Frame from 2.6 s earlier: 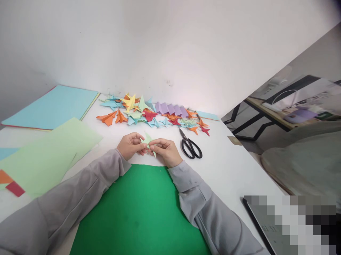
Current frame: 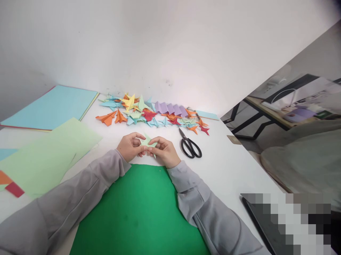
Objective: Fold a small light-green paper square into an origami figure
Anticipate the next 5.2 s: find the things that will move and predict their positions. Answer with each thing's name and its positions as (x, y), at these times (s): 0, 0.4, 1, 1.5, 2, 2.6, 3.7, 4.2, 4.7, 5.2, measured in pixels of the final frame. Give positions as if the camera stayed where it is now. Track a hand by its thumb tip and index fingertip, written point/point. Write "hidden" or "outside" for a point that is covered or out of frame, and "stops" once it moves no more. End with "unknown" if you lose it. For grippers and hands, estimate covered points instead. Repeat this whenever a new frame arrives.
right hand: (147, 149)/(150, 144) (148, 149)/(152, 145) (147, 151)/(149, 146) (150, 152)/(150, 145) (148, 150)/(148, 145) (151, 148)/(150, 144) (152, 144)/(151, 142) (151, 144)/(149, 142) (151, 144)/(150, 140) (152, 142)/(150, 139)

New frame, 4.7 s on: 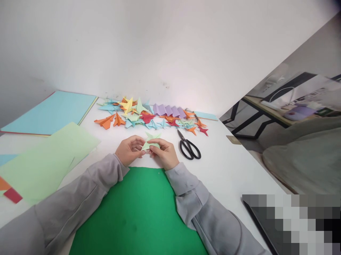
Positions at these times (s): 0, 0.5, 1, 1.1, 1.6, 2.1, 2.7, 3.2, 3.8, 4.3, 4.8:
left hand: (149, 153)/(145, 145) (147, 149)/(146, 146) (148, 150)/(147, 146) (148, 150)/(147, 146) (151, 152)/(149, 148) (149, 150)/(147, 149) (149, 149)/(146, 147) (148, 146)/(144, 146) stops

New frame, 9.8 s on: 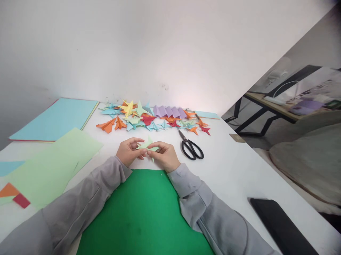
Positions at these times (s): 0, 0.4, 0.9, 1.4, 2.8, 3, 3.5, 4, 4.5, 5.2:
left hand: (149, 150)/(144, 141) (150, 151)/(145, 143) (150, 150)/(147, 143) (148, 149)/(147, 142) (149, 150)/(144, 140) (148, 148)/(143, 140) (148, 150)/(142, 135) (150, 152)/(148, 147) (151, 151)/(147, 146) (149, 151)/(146, 146)
right hand: (146, 152)/(147, 148) (145, 153)/(147, 149) (147, 153)/(148, 148) (149, 152)/(148, 147) (147, 158)/(145, 153) (147, 155)/(148, 151) (152, 145)/(157, 139) (150, 149)/(153, 148) (148, 152)/(150, 150) (148, 152)/(149, 149)

